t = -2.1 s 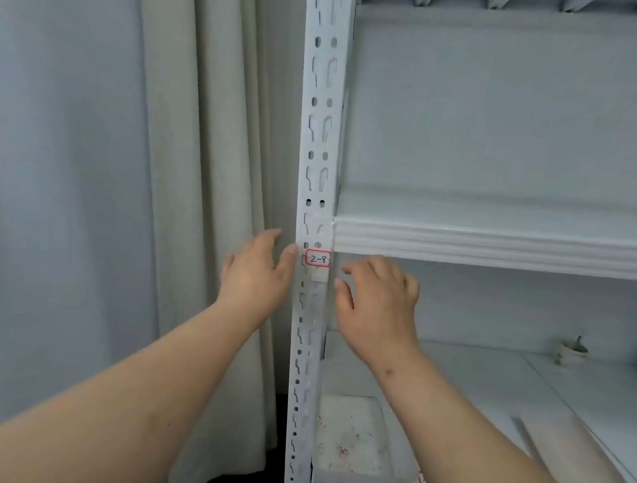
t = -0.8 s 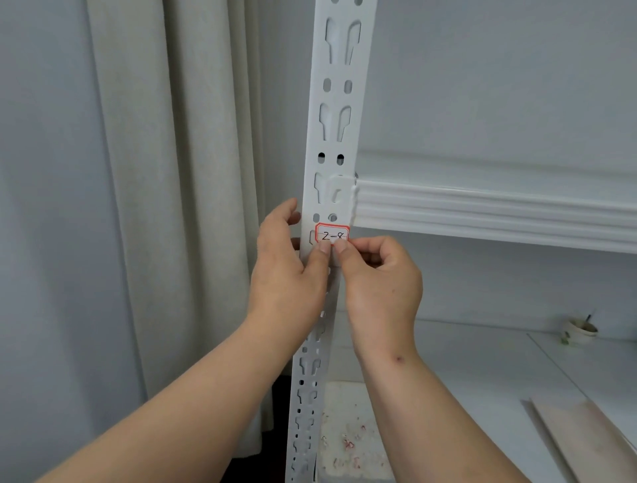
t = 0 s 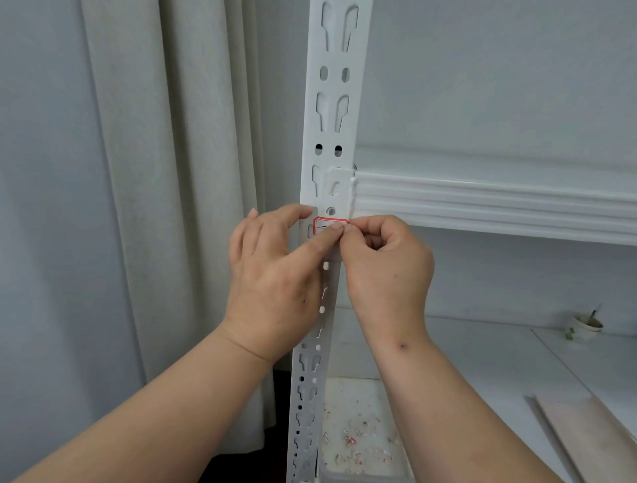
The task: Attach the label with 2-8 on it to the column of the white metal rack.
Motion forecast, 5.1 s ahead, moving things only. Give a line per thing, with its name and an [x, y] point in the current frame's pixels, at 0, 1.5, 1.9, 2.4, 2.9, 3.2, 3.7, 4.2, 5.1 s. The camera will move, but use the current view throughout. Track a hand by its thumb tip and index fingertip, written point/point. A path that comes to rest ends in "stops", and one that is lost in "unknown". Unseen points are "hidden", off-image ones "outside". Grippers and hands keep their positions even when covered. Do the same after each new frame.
left hand: [304, 256]/[332, 223] [344, 217]/[290, 189] [342, 217]/[289, 196] [337, 219]/[289, 196] [334, 219]/[296, 201] [320, 223]/[287, 206] [321, 224]/[290, 208] [328, 223]/[295, 200] [331, 217]/[306, 194]
right hand: [347, 222]/[345, 230] [349, 221]/[352, 230] [353, 239]/[352, 245] [347, 222]/[348, 234] [351, 234]/[351, 245] [343, 239]/[349, 236] [339, 235]/[347, 250] [345, 222]/[348, 227] [354, 237]/[356, 245]

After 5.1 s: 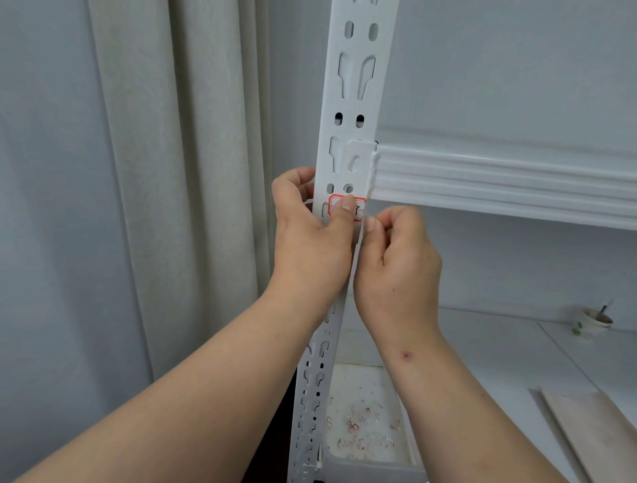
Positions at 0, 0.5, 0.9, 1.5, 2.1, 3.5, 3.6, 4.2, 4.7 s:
left hand: [348, 195]/[322, 170] [347, 194]/[320, 173] [345, 197]/[315, 175] [347, 197]/[313, 174] [324, 220]/[331, 199] [327, 214]/[327, 202] [327, 207]/[331, 193] [324, 203]/[329, 198] [324, 203]/[328, 197]
right hand: [372, 217]/[374, 226] [370, 197]/[359, 205] [372, 195]/[365, 210] [367, 199]/[381, 208] [372, 209]/[372, 213] [364, 213]/[365, 215] stops

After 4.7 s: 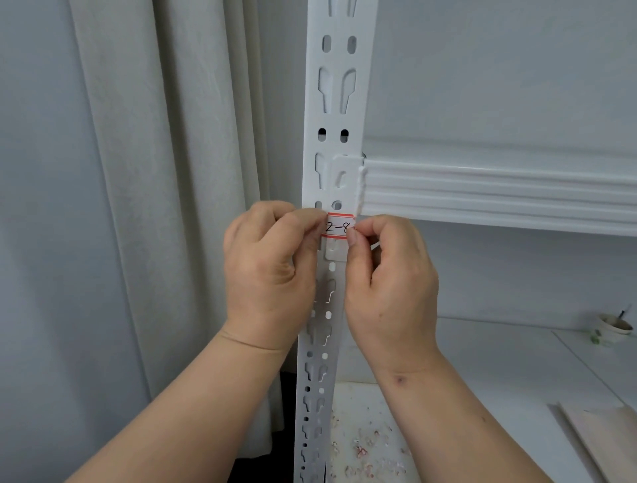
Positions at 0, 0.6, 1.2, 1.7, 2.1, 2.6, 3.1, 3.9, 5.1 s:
left hand: [312, 221]/[317, 215] [311, 219]/[315, 221] [317, 219]/[318, 214] [307, 212]/[312, 213] [311, 221]/[313, 216] [313, 215]/[318, 214] [314, 228]/[310, 209] [312, 234]/[313, 236] [298, 238]/[316, 250]
right hand: [357, 230]/[358, 234] [356, 229]/[356, 233] [353, 229]/[354, 234] [355, 228]/[356, 235] [354, 232]/[356, 237] [353, 232]/[354, 236] [351, 237]/[353, 242] [353, 241]/[354, 245] [360, 251]/[359, 256]

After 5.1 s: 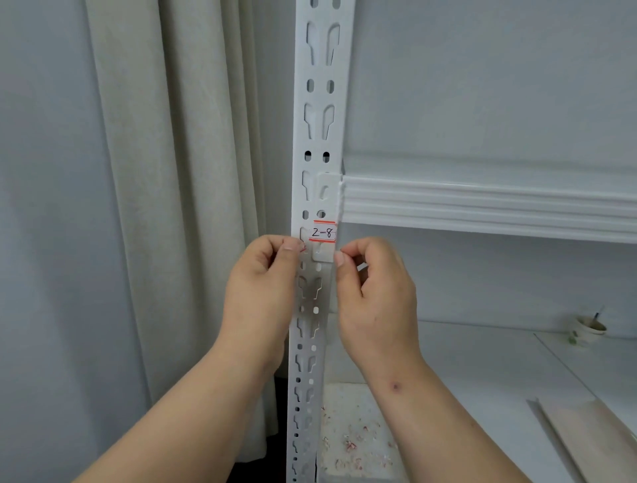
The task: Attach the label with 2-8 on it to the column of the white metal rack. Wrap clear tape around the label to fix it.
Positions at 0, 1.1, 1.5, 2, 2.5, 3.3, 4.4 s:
left hand: [289, 242]/[303, 252] [327, 259]/[330, 263] [327, 264]/[337, 266] [329, 258]/[333, 265] [328, 261]/[335, 264] [324, 255]/[333, 261] [320, 243]/[345, 256]
right hand: [341, 253]/[340, 257] [346, 260]/[342, 267] [331, 260]/[334, 264] [342, 257]/[343, 271] [336, 259]/[336, 263] [333, 258]/[335, 268] [346, 252]/[348, 267]

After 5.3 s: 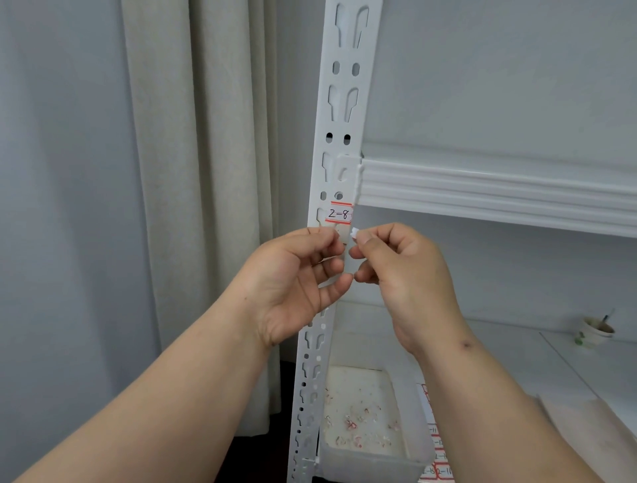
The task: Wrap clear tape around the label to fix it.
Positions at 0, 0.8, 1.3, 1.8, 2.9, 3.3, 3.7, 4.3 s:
left hand: [338, 234]/[340, 236] [344, 239]/[350, 246] [343, 242]/[345, 244] [351, 238]/[354, 234] [342, 239]/[358, 230] [326, 209]/[327, 198] [328, 209]/[330, 202] [326, 215]/[327, 214]
right hand: [361, 232]/[354, 244] [350, 239]/[344, 250] [360, 234]/[351, 245] [351, 234]/[345, 245] [360, 229]/[354, 238] [354, 224]/[352, 221] [357, 216]/[352, 217] [353, 220]/[351, 220]

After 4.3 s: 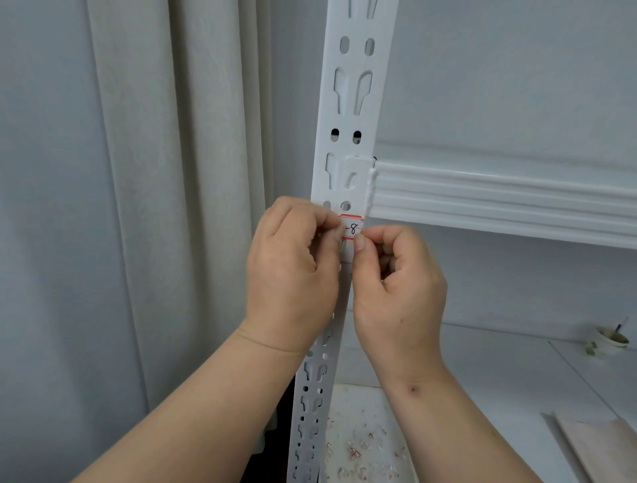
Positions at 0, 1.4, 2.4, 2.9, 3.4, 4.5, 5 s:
left hand: [329, 228]/[331, 227] [336, 214]/[333, 213] [332, 217]/[333, 219] [325, 250]/[328, 255] [343, 252]/[357, 266] [319, 242]/[325, 239] [321, 231]/[305, 222]
right hand: [363, 235]/[360, 234] [361, 240]/[355, 242] [369, 245]/[361, 249] [367, 253]/[362, 255] [355, 248]/[344, 250] [372, 260]/[363, 250] [369, 243]/[359, 249]

